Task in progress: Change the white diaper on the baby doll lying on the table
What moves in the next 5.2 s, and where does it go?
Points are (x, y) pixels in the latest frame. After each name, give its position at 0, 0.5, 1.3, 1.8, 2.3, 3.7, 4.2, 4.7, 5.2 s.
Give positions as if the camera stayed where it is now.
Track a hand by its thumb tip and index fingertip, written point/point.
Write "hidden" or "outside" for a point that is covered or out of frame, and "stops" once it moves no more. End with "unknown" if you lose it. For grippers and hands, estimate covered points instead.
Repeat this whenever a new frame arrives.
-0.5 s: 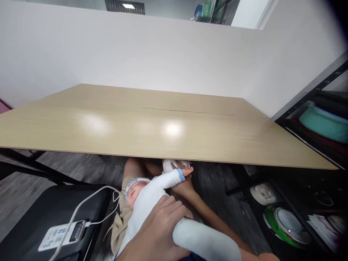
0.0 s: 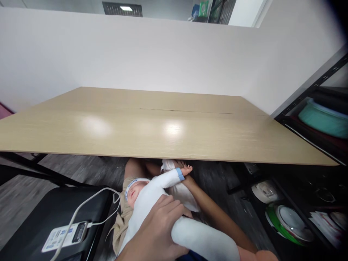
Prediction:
baby doll in white outfit: (150, 212) (152, 210) (153, 211) (150, 226) (193, 221) (184, 166) (177, 135) (175, 119) (174, 109)
white disposable diaper: (179, 178) (183, 190) (178, 172) stops
left hand: (183, 242)/(190, 222) (187, 244)/(194, 223) (190, 247)/(197, 225) (193, 238)/(193, 232) (154, 247)/(158, 223) (157, 154)/(157, 140) (158, 131)/(150, 130) (159, 116)/(152, 114) (153, 108)/(149, 103)

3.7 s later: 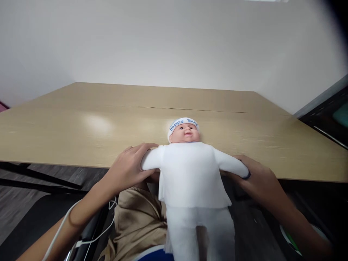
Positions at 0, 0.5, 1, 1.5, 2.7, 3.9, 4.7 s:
baby doll in white outfit: (193, 188) (183, 142) (179, 120) (178, 107) (178, 106) (178, 105) (178, 103)
left hand: (156, 167)/(156, 148) (159, 135)/(150, 133) (160, 115)/(153, 113) (154, 106)/(149, 100) (152, 107)/(147, 101) (152, 106)/(148, 102) (148, 111)/(151, 116)
right hand: (227, 169)/(229, 163) (206, 136)/(211, 136) (197, 117)/(201, 116) (198, 110)/(202, 106) (200, 111)/(204, 106) (198, 110)/(205, 104) (204, 114)/(201, 117)

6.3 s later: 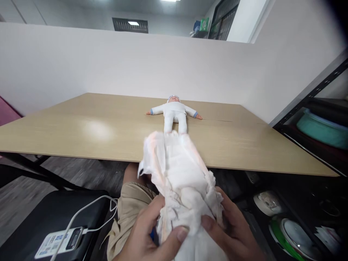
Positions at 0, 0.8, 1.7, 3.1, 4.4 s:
white disposable diaper: (185, 197) (176, 194) (175, 186) (173, 172) (175, 158)
left hand: (181, 222)/(181, 197) (171, 190)/(173, 185) (172, 190)/(170, 190) (168, 136)/(186, 132) unknown
right hand: (200, 212)/(193, 197) (181, 190)/(182, 190) (172, 169)/(170, 155) (172, 165)/(168, 149) (169, 140)/(167, 132)

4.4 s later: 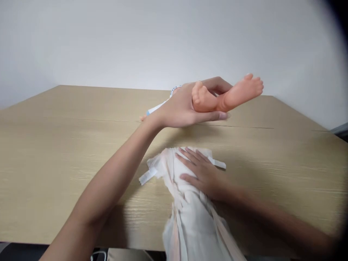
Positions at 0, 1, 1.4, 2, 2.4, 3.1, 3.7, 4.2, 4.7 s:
baby doll in white outfit: hidden (186, 110) (188, 120) (185, 119) (186, 118) (184, 132) stops
white disposable diaper: (190, 199) (190, 164) (189, 150) (189, 150) (189, 150) (189, 149) (188, 143) (184, 121) (182, 134)

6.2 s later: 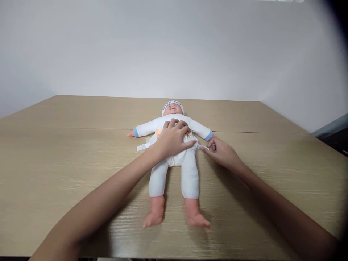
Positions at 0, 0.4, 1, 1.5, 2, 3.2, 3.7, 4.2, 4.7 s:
left hand: (196, 142)/(191, 133) (196, 141)/(190, 130) (192, 142)/(188, 122) (186, 140)/(181, 119) (190, 136)/(184, 128) (192, 142)/(187, 128) (192, 143)/(188, 132) (193, 142)/(186, 126) (190, 142)/(187, 124)
right hand: (201, 147)/(210, 148) (202, 143)/(209, 150) (180, 132)/(185, 134) (188, 150)/(185, 135) (190, 134)/(191, 139) (206, 131)/(213, 139) (208, 133)/(215, 140) (199, 130)/(206, 138) (182, 129)/(189, 135)

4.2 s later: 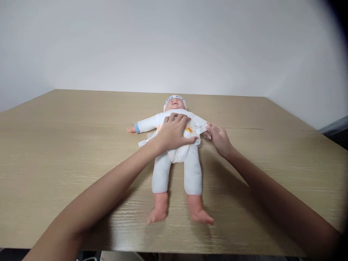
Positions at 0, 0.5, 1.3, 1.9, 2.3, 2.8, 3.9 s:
left hand: (196, 138)/(189, 122) (192, 138)/(190, 119) (193, 139)/(190, 117) (154, 137)/(151, 123) (149, 142)/(142, 144) (146, 134)/(145, 130) (149, 127)/(148, 124)
right hand: (203, 126)/(209, 134) (184, 125)/(192, 131) (193, 142)/(184, 128) (175, 131)/(174, 131) (159, 134)/(170, 133) (160, 135)/(169, 133) (155, 142)/(159, 140)

